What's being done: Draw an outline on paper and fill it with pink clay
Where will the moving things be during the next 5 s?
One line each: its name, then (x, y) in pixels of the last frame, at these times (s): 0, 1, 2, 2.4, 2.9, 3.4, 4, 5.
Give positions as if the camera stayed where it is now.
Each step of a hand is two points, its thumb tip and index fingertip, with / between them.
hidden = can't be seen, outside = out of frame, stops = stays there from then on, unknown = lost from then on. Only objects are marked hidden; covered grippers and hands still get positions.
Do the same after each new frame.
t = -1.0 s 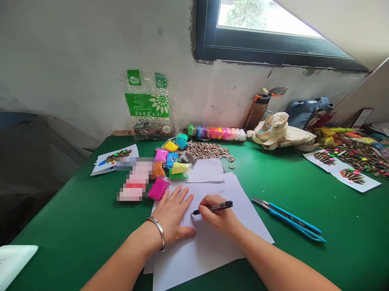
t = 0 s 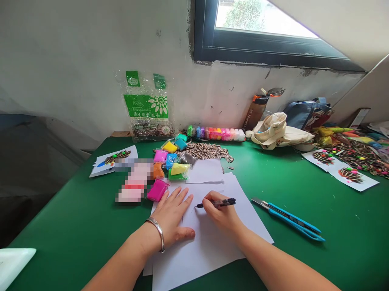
black pen: (216, 204) (224, 198) (244, 198) (246, 197) (242, 198) (245, 197) (245, 197) (220, 214)
right hand: (206, 201)/(207, 209) (215, 195)/(217, 204) (234, 196)/(235, 204) (235, 195)/(236, 203) (232, 194)/(233, 203) (233, 195)/(234, 203) (235, 196)/(236, 203) (208, 215)/(203, 214)

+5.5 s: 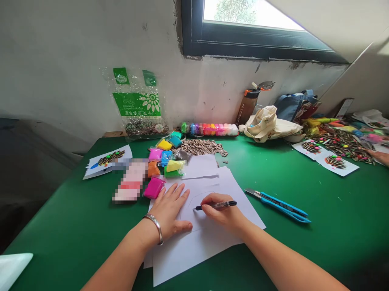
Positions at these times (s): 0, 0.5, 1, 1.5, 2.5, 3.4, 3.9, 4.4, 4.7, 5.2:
black pen: (216, 205) (219, 205) (231, 196) (236, 190) (239, 186) (234, 197) (226, 212) stops
right hand: (206, 207)/(201, 209) (210, 206)/(208, 211) (222, 199)/(224, 203) (229, 191)/(229, 197) (230, 187)/(232, 192) (222, 195)/(216, 192) (212, 213)/(210, 214) stops

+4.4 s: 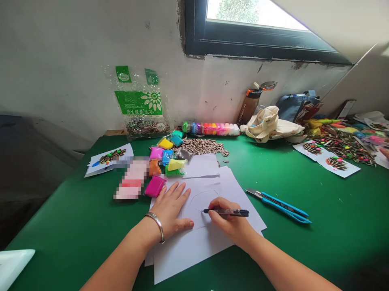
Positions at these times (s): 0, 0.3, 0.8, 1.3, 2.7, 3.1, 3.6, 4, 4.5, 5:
black pen: (226, 212) (226, 213) (227, 210) (226, 212) (226, 212) (227, 212) (239, 205) stops
right hand: (212, 212)/(210, 213) (213, 213)/(211, 216) (213, 210)/(211, 213) (214, 212)/(213, 216) (215, 213)/(213, 217) (214, 213)/(213, 217) (226, 204)/(226, 208) (223, 206)/(222, 210) (222, 206)/(222, 210) (225, 208)/(224, 213)

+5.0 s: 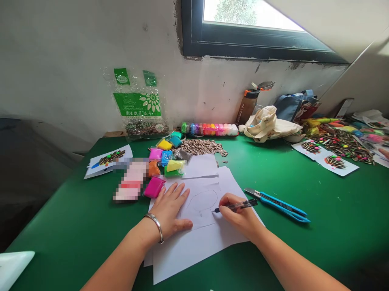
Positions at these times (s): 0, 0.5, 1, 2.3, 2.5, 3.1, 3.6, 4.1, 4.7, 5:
black pen: (235, 206) (235, 205) (236, 204) (225, 208) (224, 209) (224, 209) (225, 209) (215, 210) stops
right hand: (223, 208)/(223, 213) (223, 206)/(223, 211) (222, 205)/(222, 209) (212, 209)/(210, 212) (212, 210)/(210, 212) (212, 210)/(210, 213) (213, 210)/(211, 214) (202, 208)/(199, 210) stops

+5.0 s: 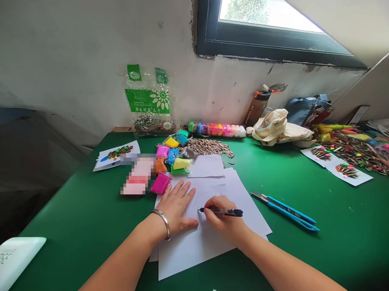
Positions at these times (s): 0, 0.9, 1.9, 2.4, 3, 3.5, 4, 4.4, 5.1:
black pen: (221, 211) (217, 215) (216, 213) (216, 212) (216, 212) (229, 201) (220, 207) stops
right hand: (208, 209)/(206, 213) (204, 214)/(202, 217) (204, 212)/(200, 212) (203, 212)/(199, 210) (203, 210)/(200, 209) (215, 198)/(211, 196) (207, 207)/(202, 203) stops

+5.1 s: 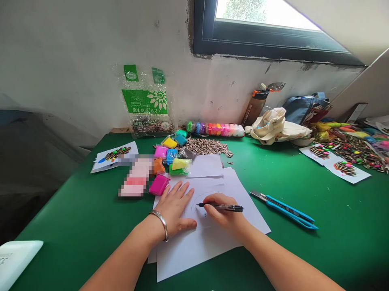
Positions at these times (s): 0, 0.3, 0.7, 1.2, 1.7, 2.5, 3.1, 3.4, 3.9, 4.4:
black pen: (221, 207) (218, 208) (220, 208) (234, 194) (245, 185) (240, 180) (253, 166) stops
pale yellow clay packet: (180, 163) (180, 163) (180, 163) (180, 163) (180, 163) (180, 163) (180, 163) (180, 163) (187, 163) (202, 183)
left hand: (194, 225)/(195, 191) (195, 224)/(195, 190) (195, 224)/(195, 191) (195, 225)/(194, 191) (194, 224)/(194, 190) (193, 221)/(194, 189) (194, 211)/(193, 188) (184, 187)/(187, 178) (184, 168)/(186, 157) (206, 180)/(205, 177)
right hand: (207, 206)/(202, 206) (206, 207)/(201, 205) (207, 207)/(202, 207) (220, 191)/(216, 185) (241, 181)/(232, 170) (248, 177)/(234, 168) (211, 176)/(204, 176) (222, 173)/(215, 172) (221, 174)/(214, 174) (214, 180)/(207, 166)

